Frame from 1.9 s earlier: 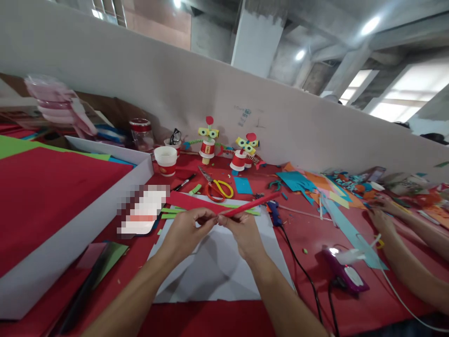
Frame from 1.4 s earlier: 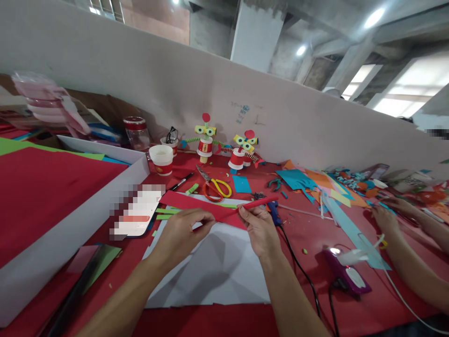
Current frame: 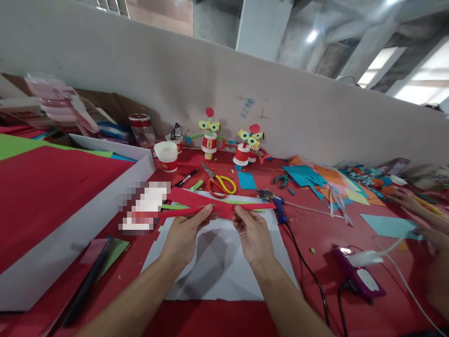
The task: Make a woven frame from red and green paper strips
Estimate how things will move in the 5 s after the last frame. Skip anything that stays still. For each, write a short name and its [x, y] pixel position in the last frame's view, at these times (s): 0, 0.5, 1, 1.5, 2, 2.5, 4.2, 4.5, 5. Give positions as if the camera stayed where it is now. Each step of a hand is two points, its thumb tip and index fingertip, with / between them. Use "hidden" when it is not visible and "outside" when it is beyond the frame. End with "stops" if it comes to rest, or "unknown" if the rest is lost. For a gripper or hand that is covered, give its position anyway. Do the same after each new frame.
narrow folded red paper strip: [193, 213] [194, 203] [205, 211] [186, 203] [210, 212] [203, 202] [216, 213] stops
wide red paper strip: [210, 204] [210, 204] [210, 204] [210, 204] [210, 204] [210, 204] [289, 205] [287, 201] [208, 239]
left hand: [213, 205]/[212, 208] [203, 198]/[201, 201] [218, 210]/[214, 207] [201, 198]/[196, 199] [208, 203]/[206, 203] [167, 184]/[160, 187] [200, 213]/[202, 203] [215, 224]/[219, 219] [210, 208]/[215, 212]
right hand: [236, 206]/[237, 209] [258, 197]/[260, 198] [229, 209]/[226, 213] [246, 201]/[248, 202] [226, 209]/[226, 207] [240, 201]/[242, 204] [295, 193]/[292, 190] [298, 195]/[299, 195] [233, 219]/[225, 219]

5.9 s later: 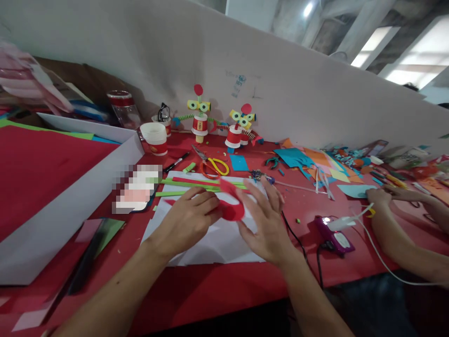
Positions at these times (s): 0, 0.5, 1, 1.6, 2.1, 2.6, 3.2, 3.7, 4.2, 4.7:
wide red paper strip: [232, 204] [212, 227] [211, 224] [213, 223] [212, 222] [212, 221] [206, 223] stops
left hand: [214, 211]/[221, 215] [200, 236]/[211, 229] [203, 227]/[201, 234] [213, 225]/[210, 230] [210, 224]/[207, 229] [216, 223]/[209, 228] [220, 224]/[211, 227] [173, 227]/[170, 234] [162, 227]/[153, 235] [148, 232]/[149, 231]
right hand: [245, 220]/[237, 195] [237, 229]/[235, 230] [238, 224]/[237, 228] [239, 222]/[245, 226] [246, 222]/[244, 223] [251, 221]/[248, 220] [230, 248]/[230, 226] [220, 253]/[222, 225] stops

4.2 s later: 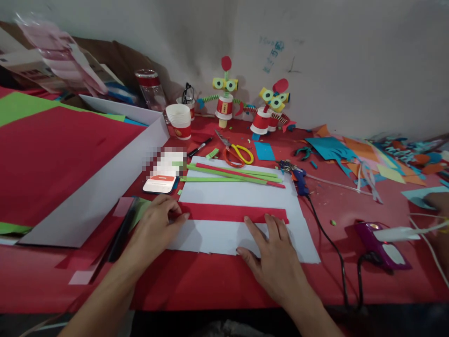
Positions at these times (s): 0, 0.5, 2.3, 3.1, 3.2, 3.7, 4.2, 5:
wide red paper strip: [230, 213] [229, 214] [227, 218] stops
left hand: [187, 212]/[179, 219] [174, 215]/[176, 214] [223, 250]/[223, 227] [257, 217]/[258, 211] [254, 219]/[262, 212] [254, 224]/[262, 221] [258, 228]/[261, 226] [236, 223]/[246, 221]
right hand: [243, 247]/[247, 217] [243, 248]/[248, 218] [272, 246]/[277, 223] [279, 218]/[276, 215] [283, 216]/[275, 217] [288, 224]/[276, 217] [286, 228]/[276, 207] [261, 243]/[260, 216]

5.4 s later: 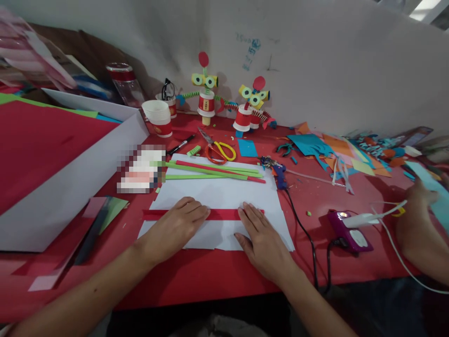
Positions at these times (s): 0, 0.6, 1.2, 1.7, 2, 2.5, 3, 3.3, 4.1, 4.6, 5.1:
wide red paper strip: [208, 214] [205, 214] [205, 214] [206, 213] [204, 213] [207, 213] [211, 213] [208, 214] [201, 215] [199, 219] [195, 222]
right hand: [238, 235]/[237, 209] [238, 235]/[237, 208] [238, 234]/[237, 208] [238, 235]/[237, 208] [238, 234]/[237, 207] [237, 234]/[237, 208] [238, 235]/[238, 209] [238, 235]/[238, 209] [257, 213]/[254, 211] [261, 213]/[253, 212] [265, 224]/[254, 218]

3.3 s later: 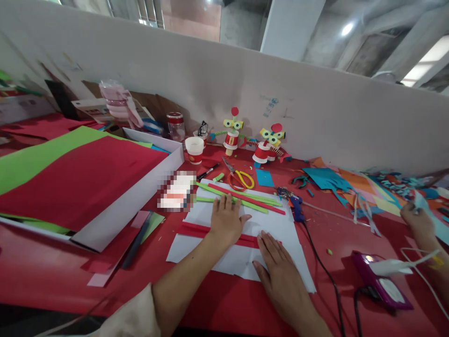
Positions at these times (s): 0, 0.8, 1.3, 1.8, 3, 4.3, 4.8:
wide red paper strip: [228, 237] [222, 237] [221, 241] [217, 243] [234, 206] [252, 215] [263, 209]
left hand: [247, 213]/[239, 198] [254, 236]/[256, 236] [255, 240]/[259, 243] [253, 248]/[255, 253] [255, 208]/[247, 214] [260, 215]/[254, 224] [245, 222]/[242, 231]
right hand: [255, 262]/[256, 236] [274, 243]/[271, 240] [278, 243]/[269, 240] [282, 254]/[270, 247] [258, 198]/[254, 205] [273, 195]/[272, 200] [288, 192]/[292, 197]

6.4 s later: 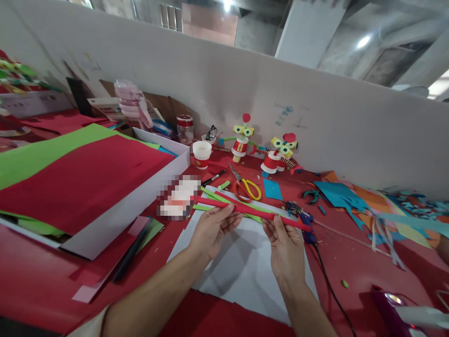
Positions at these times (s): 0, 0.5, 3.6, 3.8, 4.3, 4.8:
wide red paper strip: [249, 212] [257, 209] [207, 241] stops
blue hot glue gun: [304, 219] [304, 219] hidden [303, 215] [291, 239] [276, 254]
left hand: [234, 205]/[235, 208] [219, 197]/[213, 199] [238, 236]/[242, 238] [238, 235]/[238, 237] [235, 235]/[238, 236] [232, 235]/[237, 237]
right hand: [275, 215]/[274, 218] [287, 214]/[287, 219] unknown

